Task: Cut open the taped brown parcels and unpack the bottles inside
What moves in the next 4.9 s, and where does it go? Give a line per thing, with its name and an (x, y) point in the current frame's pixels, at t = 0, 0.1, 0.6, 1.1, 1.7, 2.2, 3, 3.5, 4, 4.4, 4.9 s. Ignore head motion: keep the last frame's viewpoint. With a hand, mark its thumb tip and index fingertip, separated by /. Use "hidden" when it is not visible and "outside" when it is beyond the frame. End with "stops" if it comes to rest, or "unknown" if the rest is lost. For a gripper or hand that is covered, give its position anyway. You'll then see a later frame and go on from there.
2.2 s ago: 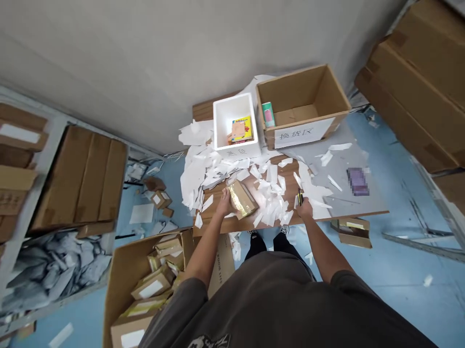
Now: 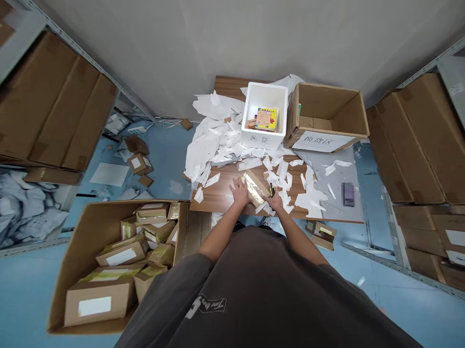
yellow and black utility knife: (272, 190) (274, 190) (271, 185) (270, 196) (270, 196) (272, 197) (267, 196) (271, 191) (285, 193) (279, 200) (272, 199)
left hand: (252, 201)/(247, 179) (255, 203)/(259, 186) (253, 205)/(258, 193) (252, 204)/(257, 193) (252, 206)/(257, 195) (251, 206)/(257, 196) (250, 205)/(255, 196) (252, 205)/(256, 194) (255, 203)/(257, 191) (257, 195)/(254, 178) (255, 192)/(254, 181)
right hand: (264, 195)/(275, 187) (264, 194)/(274, 187) (271, 187)/(271, 185) (272, 197)/(270, 199) (269, 197)/(270, 198) (270, 198)/(271, 200) (277, 200)/(273, 198) (278, 196)/(275, 194) (289, 198)/(284, 193) (280, 196)/(278, 202) (271, 202)/(272, 198)

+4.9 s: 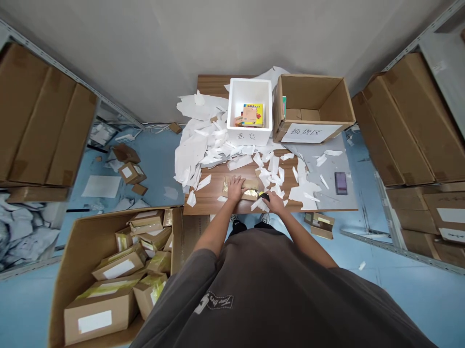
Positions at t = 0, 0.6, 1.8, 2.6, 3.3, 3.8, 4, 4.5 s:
yellow and black utility knife: (264, 196) (277, 197) hidden (256, 189) (253, 193) (254, 195) (255, 195) (260, 200)
left hand: (248, 190)/(246, 179) (246, 189)/(245, 180) (243, 198)/(251, 196) (244, 203)/(242, 186) (244, 205)/(243, 189) (243, 205)/(242, 191) (243, 203)/(241, 192) (241, 196)/(240, 183)
right hand: (264, 199)/(265, 195) (274, 198)/(277, 195) unknown

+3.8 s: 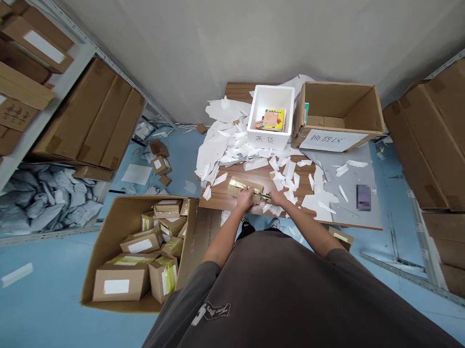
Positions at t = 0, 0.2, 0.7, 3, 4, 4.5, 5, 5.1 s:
small taped brown parcel: (246, 189) (246, 189) (246, 190) (248, 190) (242, 180) (247, 179) stops
yellow and black utility knife: (266, 196) (267, 196) (271, 202) (259, 195) (256, 194) hidden hidden hidden
left hand: (254, 204)/(255, 191) (255, 203)/(254, 192) (253, 195)/(253, 183) (243, 191)/(244, 192) (242, 184)/(232, 174) (247, 190)/(242, 170) stops
right hand: (269, 203)/(271, 201) (269, 204)/(270, 202) (269, 206)/(272, 207) (255, 189)/(255, 187) (252, 190)/(252, 185) unknown

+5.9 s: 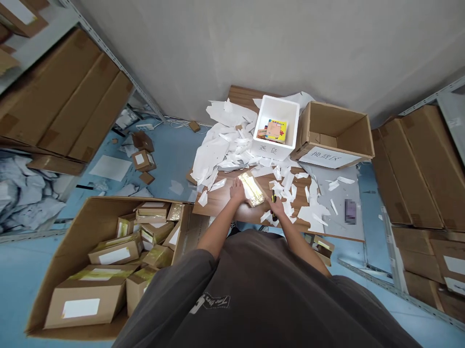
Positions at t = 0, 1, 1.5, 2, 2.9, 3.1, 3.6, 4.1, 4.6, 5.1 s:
small taped brown parcel: (251, 189) (247, 198) (248, 197) (249, 197) (247, 198) (248, 199) (248, 199) (252, 196) (249, 196) (249, 199)
yellow and black utility knife: (274, 196) (267, 191) (268, 205) (277, 219) (269, 207) (287, 198) (278, 196) (268, 194) (270, 193) (278, 208)
left hand: (248, 202)/(242, 180) (254, 212)/(257, 199) (254, 213)/(256, 195) (258, 205)/(257, 191) (257, 200)/(255, 187) (256, 200)/(254, 189) (252, 199)/(248, 187) (242, 205)/(247, 194) (253, 209)/(255, 198) (255, 212)/(258, 199)
right hand: (265, 199)/(269, 199) (262, 194)/(266, 192) (263, 204)/(271, 209) (275, 210)/(274, 217) (266, 209)/(268, 208) (285, 201)/(287, 202) unknown

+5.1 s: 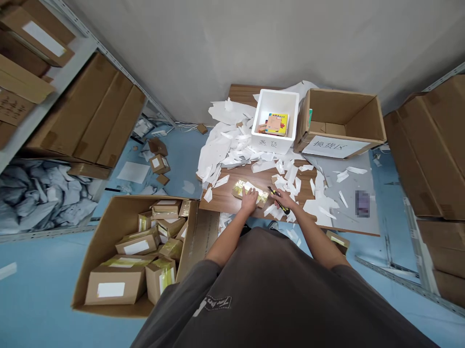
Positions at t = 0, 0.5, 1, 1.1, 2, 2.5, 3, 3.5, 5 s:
small taped brown parcel: (251, 193) (251, 193) (251, 193) (251, 192) (251, 195) (252, 195) (247, 196) (247, 193) (234, 187)
yellow and black utility knife: (279, 201) (273, 198) (280, 212) (280, 212) (268, 202) (274, 203) (302, 209) (307, 205) (293, 210)
left hand: (256, 206)/(259, 193) (255, 206)/(257, 192) (259, 204)/(257, 193) (259, 199)/(258, 186) (257, 195)/(258, 185) (260, 194)/(259, 186) (254, 193)/(253, 185) (253, 191)/(250, 183) (223, 192)/(227, 186)
right hand: (270, 195)/(274, 198) (269, 203)/(274, 202) (269, 207)/(275, 210) (270, 206)/(277, 210) (269, 206)/(271, 203) (272, 205)/(275, 202) (305, 201)/(305, 204) (307, 205)/(306, 204) (244, 189)/(245, 181)

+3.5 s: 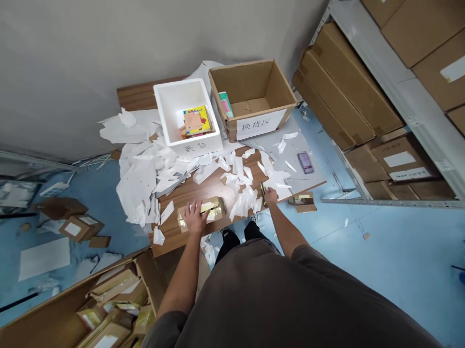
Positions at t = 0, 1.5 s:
small taped brown parcel: (202, 214) (183, 216)
yellow and black utility knife: (264, 193) (251, 209)
left hand: (207, 208)/(201, 200) (173, 229)/(176, 218)
right hand: (266, 190)/(265, 189) (195, 213)/(193, 202)

